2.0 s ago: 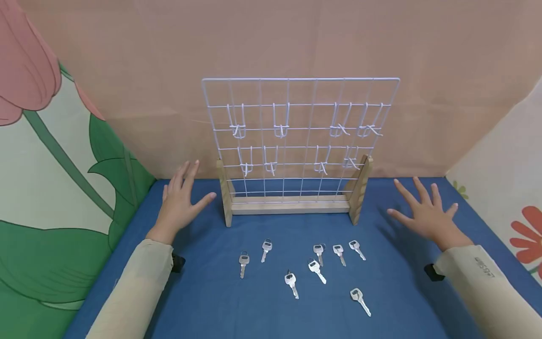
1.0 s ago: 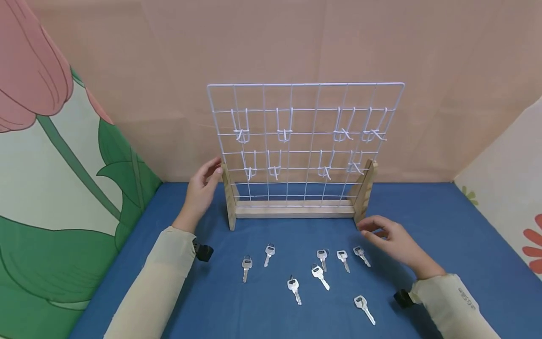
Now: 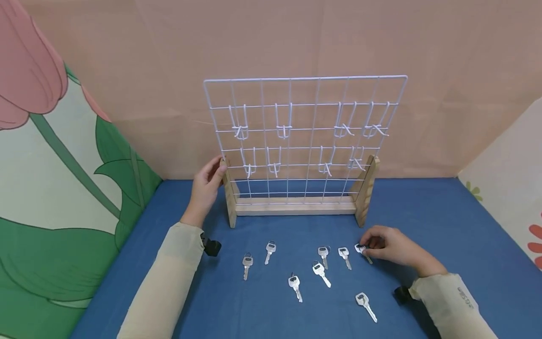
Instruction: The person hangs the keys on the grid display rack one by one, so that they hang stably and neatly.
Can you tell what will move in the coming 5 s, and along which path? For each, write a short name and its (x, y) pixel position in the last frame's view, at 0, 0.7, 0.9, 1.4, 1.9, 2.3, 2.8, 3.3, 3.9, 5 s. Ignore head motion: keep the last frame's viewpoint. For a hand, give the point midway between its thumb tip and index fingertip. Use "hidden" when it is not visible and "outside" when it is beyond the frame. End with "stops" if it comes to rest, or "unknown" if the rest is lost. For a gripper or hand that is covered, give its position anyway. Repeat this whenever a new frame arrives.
silver key with ring: (363, 252) (361, 251) (361, 251) (353, 231) (365, 215) (375, 178) (381, 151) (375, 139) (369, 140) (369, 140)
right hand: (358, 249) (357, 249) (357, 244) (356, 224) (363, 207) (378, 169) (388, 136) (377, 129) (373, 154) (357, 298)

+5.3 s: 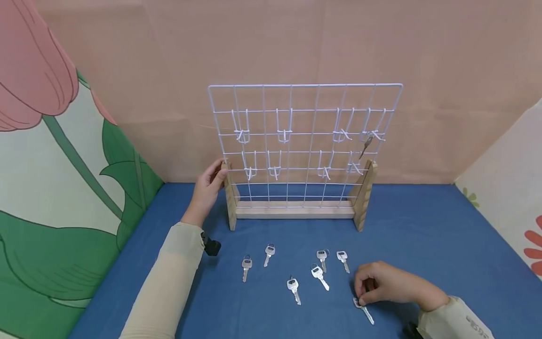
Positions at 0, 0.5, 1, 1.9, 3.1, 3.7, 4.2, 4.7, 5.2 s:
silver key with ring: (364, 309) (364, 309) (364, 308) (375, 313) (352, 246) (360, 202) (363, 188) (357, 180) (352, 175)
right hand: (356, 300) (353, 301) (350, 302) (352, 302) (351, 242) (362, 195) (364, 176) (360, 170) (356, 169)

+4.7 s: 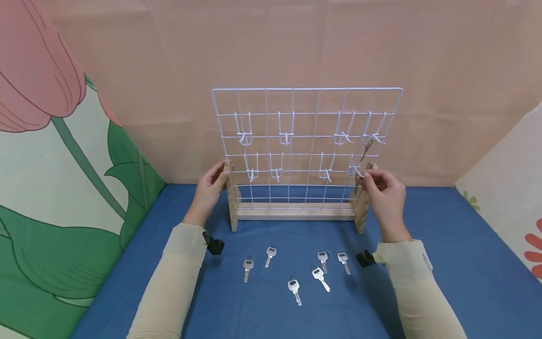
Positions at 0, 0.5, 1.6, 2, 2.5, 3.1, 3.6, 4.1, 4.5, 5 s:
silver key with ring: (344, 262) (344, 262) (344, 262) (343, 261) (343, 261) (342, 259) (338, 240) (342, 214) (339, 181) (345, 154)
right hand: (360, 172) (357, 171) (341, 247) (343, 259) (342, 260) (341, 249) (337, 235) (342, 206) (343, 172) (349, 146)

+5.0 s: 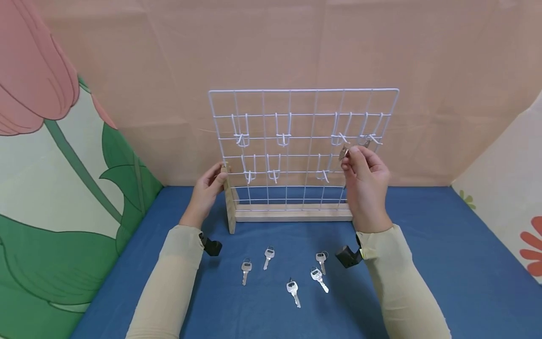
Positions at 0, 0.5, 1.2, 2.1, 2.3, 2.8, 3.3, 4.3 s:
silver key with ring: (321, 261) (321, 261) (321, 261) (321, 261) (321, 261) (322, 263) (323, 255) (322, 196)
right hand: (347, 147) (341, 143) (327, 171) (320, 248) (321, 247) (323, 252) (324, 244) (327, 189)

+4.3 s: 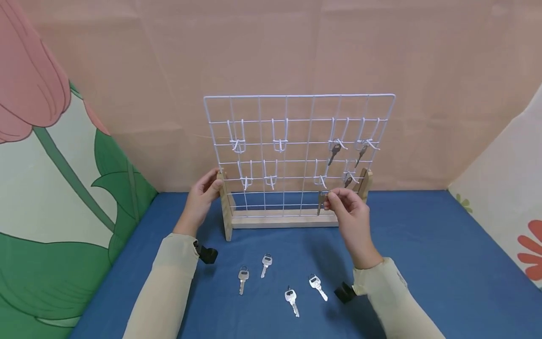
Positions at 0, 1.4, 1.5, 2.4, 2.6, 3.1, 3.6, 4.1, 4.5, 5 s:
silver key with ring: (320, 202) (319, 185) stops
silver key with ring: (318, 286) (318, 286) (318, 286) (318, 286) (318, 286) (318, 286) (317, 287) (321, 296) (319, 285) (303, 258)
right hand: (325, 194) (318, 193) (318, 199) (304, 266) (307, 273) (308, 276) (309, 276) (309, 284) (310, 274) (302, 255)

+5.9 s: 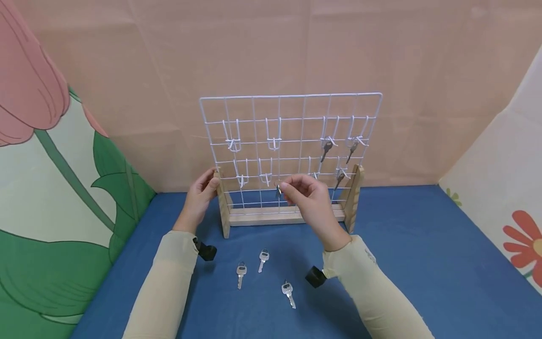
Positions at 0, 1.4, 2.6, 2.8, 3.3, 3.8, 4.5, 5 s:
silver key with ring: (279, 191) (273, 153) stops
silver key with ring: (289, 294) (289, 294) (289, 294) (289, 294) (289, 294) (289, 292) (281, 259) (280, 232)
right hand: (278, 186) (272, 145) (277, 237) (280, 259) (283, 278) (282, 278) (279, 256) (277, 226)

